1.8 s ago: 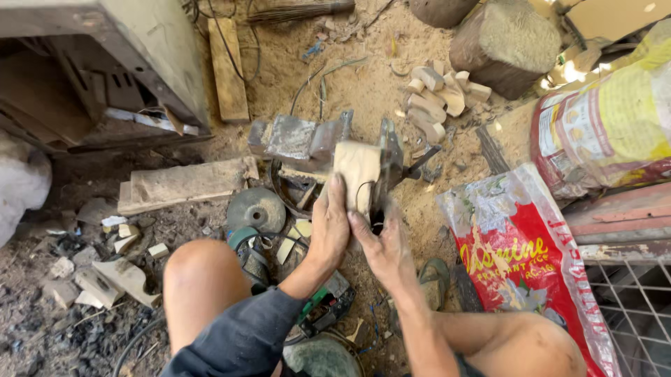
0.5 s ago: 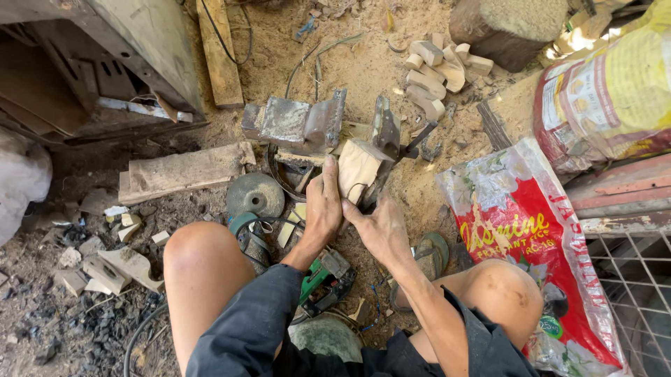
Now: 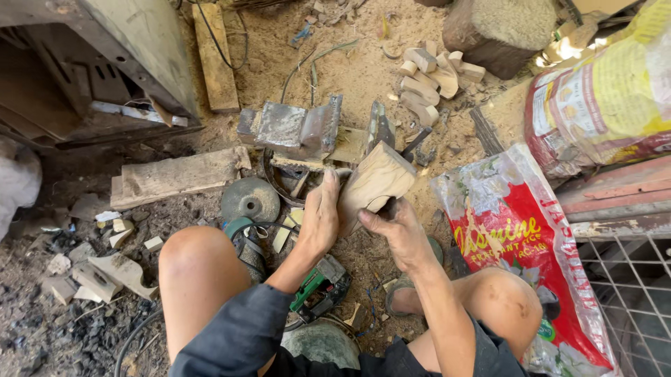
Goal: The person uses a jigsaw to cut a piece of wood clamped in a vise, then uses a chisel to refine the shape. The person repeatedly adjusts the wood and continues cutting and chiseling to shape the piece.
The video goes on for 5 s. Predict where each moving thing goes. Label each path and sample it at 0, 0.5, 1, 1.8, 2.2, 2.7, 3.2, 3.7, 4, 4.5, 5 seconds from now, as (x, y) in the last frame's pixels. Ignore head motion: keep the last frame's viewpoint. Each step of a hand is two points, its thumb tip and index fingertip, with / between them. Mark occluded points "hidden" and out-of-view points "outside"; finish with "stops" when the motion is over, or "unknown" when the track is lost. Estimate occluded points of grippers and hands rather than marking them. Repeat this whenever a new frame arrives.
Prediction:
pale wood block with curved marking: (372, 184) (382, 181) (365, 182) (360, 195) (359, 186) (352, 186) (349, 183) (352, 174) stops
dark metal vise handle bar: (415, 143) (415, 143) (415, 143) (415, 143) (415, 143) (415, 143) (415, 143) (397, 132) (402, 119) (378, 144) (374, 138)
left hand: (334, 174)/(343, 189) (352, 188)/(352, 178) (331, 178)/(344, 187) (338, 192)/(339, 178) (358, 184)/(338, 168) (352, 184)/(340, 175) (348, 177)/(332, 171) (352, 176)/(332, 163) (350, 172)/(327, 158) (352, 169)/(328, 157) (350, 177)/(324, 156)
right hand: (358, 214)/(359, 191) (361, 216)/(367, 191) (371, 207)/(372, 184) (401, 206)/(403, 179) (358, 222)/(355, 212) (352, 234)/(349, 225) (393, 210)/(403, 203) (378, 205)/(384, 194) (467, 145)/(445, 134) (410, 181)/(383, 193) (411, 184)/(403, 182)

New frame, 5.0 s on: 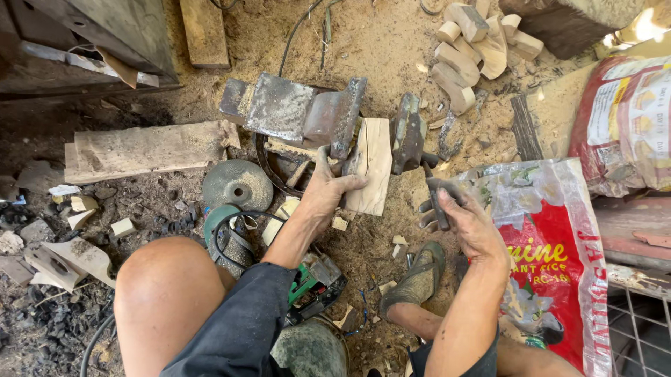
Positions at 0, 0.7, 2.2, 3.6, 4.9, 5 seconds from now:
pale wood block with curved marking: (370, 167) (370, 160) (372, 161) (381, 158) stops
dark metal vise handle bar: (434, 194) (427, 171) (436, 142) (418, 166) (440, 158) (440, 140)
left hand: (367, 180)/(337, 141) (364, 177)/(334, 144) (365, 195)/(346, 168) (369, 189)/(350, 164) stops
right hand: (441, 194)/(430, 185) (405, 219)/(407, 225) (463, 138)/(431, 140) (439, 190)/(423, 193) (443, 127)/(435, 137) (450, 146)/(434, 160)

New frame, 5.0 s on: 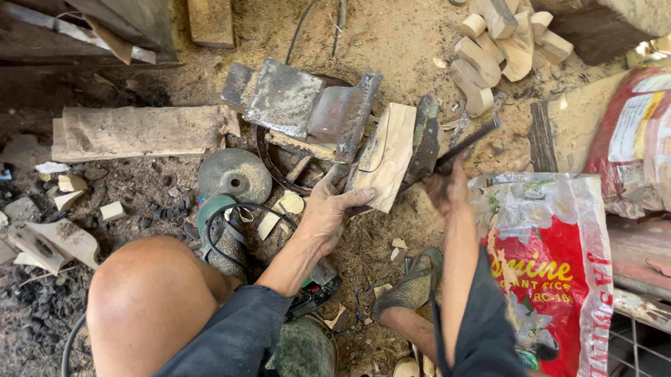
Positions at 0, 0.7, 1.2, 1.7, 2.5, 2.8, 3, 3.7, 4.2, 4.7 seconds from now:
dark metal vise handle bar: (459, 149) (456, 149) (446, 143) (429, 165) (430, 179) (432, 181) (433, 175) (437, 176) (446, 229) (446, 229)
left hand: (371, 192)/(358, 161) (371, 190)/(360, 162) (368, 188)/(360, 166) (381, 193)/(352, 158) (457, 138)/(445, 135) (446, 149)/(427, 143) (450, 146)/(429, 141) (456, 123)/(448, 118) (291, 299)/(287, 317) (273, 264)/(282, 271)
right hand: (461, 149)/(442, 161) (454, 132)/(464, 108) (488, 175)/(488, 173) (402, 213)/(384, 226) (417, 217)/(397, 229) (431, 219)/(416, 235) (431, 217)/(414, 240) (434, 205)/(429, 226) (403, 244)/(418, 238) (311, 289)/(306, 290)

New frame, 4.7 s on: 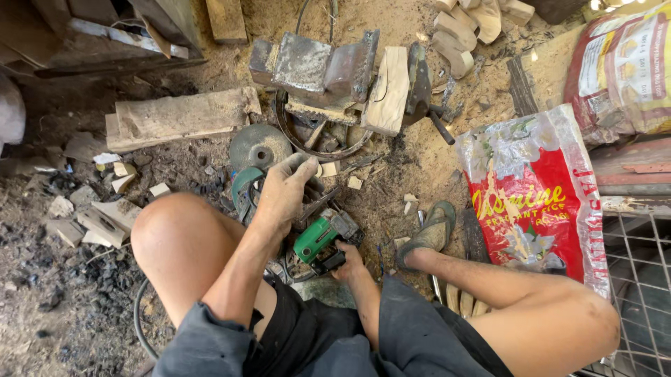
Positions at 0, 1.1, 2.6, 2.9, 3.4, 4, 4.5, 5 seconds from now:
green and black jigsaw: (326, 239) (416, 172) (413, 157) (415, 156) (414, 156) (413, 157) (410, 158) (405, 158)
left hand: (316, 160)/(322, 169) (353, 129)/(357, 132) (357, 135)/(373, 150) (354, 134)/(372, 151) (353, 134)/(372, 151) (354, 135)/(372, 153) stops
right hand: (334, 241)/(329, 244) (425, 185)/(432, 183) (426, 167)/(438, 170) (427, 168)/(440, 169) (424, 167)/(438, 170) (424, 168)/(436, 169) (421, 169)/(432, 169) (415, 167)/(424, 166)

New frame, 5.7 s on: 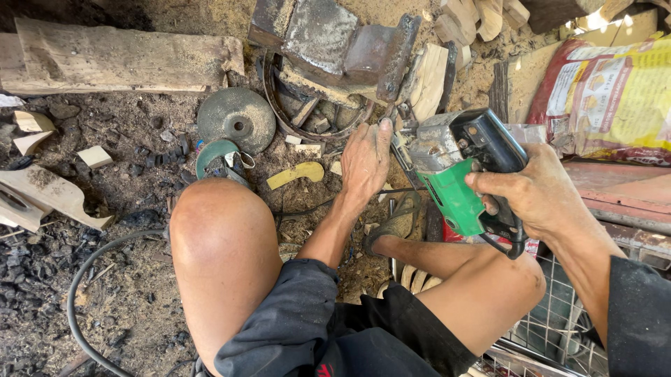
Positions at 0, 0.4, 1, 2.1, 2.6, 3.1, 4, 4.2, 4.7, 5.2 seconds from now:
left hand: (383, 125)/(382, 148) (384, 124)/(383, 144) (387, 126)/(384, 146) (385, 124)/(384, 144) (384, 122)/(384, 140) (383, 118)/(384, 139) (384, 115)/(385, 138) stops
right hand: (470, 181)/(479, 179) (468, 180)/(475, 176) (467, 181)/(474, 181) (461, 177)/(465, 176) (458, 175)/(463, 171) (455, 177)/(461, 172) (457, 175)/(463, 167) stops

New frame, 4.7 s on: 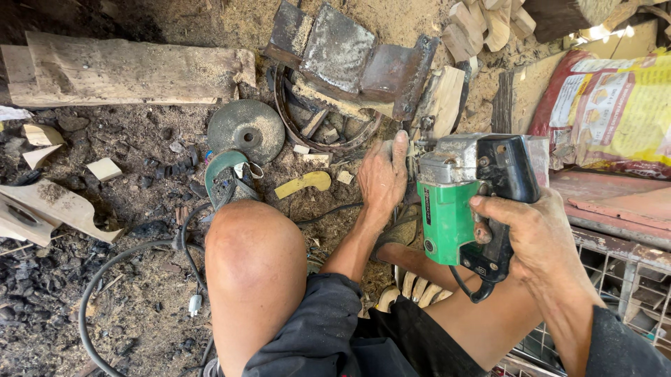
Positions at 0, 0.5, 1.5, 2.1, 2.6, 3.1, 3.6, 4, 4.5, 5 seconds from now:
green and black jigsaw: (470, 198) (471, 196) (468, 194) (413, 247) (399, 229) (470, 190) (475, 159) (474, 159) (472, 159) (475, 164)
left hand: (401, 136)/(398, 156) (403, 134)/(399, 154) (387, 131)/(392, 143) (451, 231)/(414, 207) (423, 236)/(405, 220) (473, 202)/(492, 162) (477, 172)/(485, 132) (474, 164)/(487, 131) (475, 160)/(483, 125) (474, 167)/(486, 140)
right hand: (476, 203)/(481, 192) (477, 200)/(480, 192) (475, 198)/(476, 196) (411, 255)/(408, 228) (484, 285)/(440, 254) (548, 185)/(538, 175) (549, 183)/(544, 174) (545, 184)/(541, 175) (553, 195)/(551, 182) (552, 200)/(550, 189)

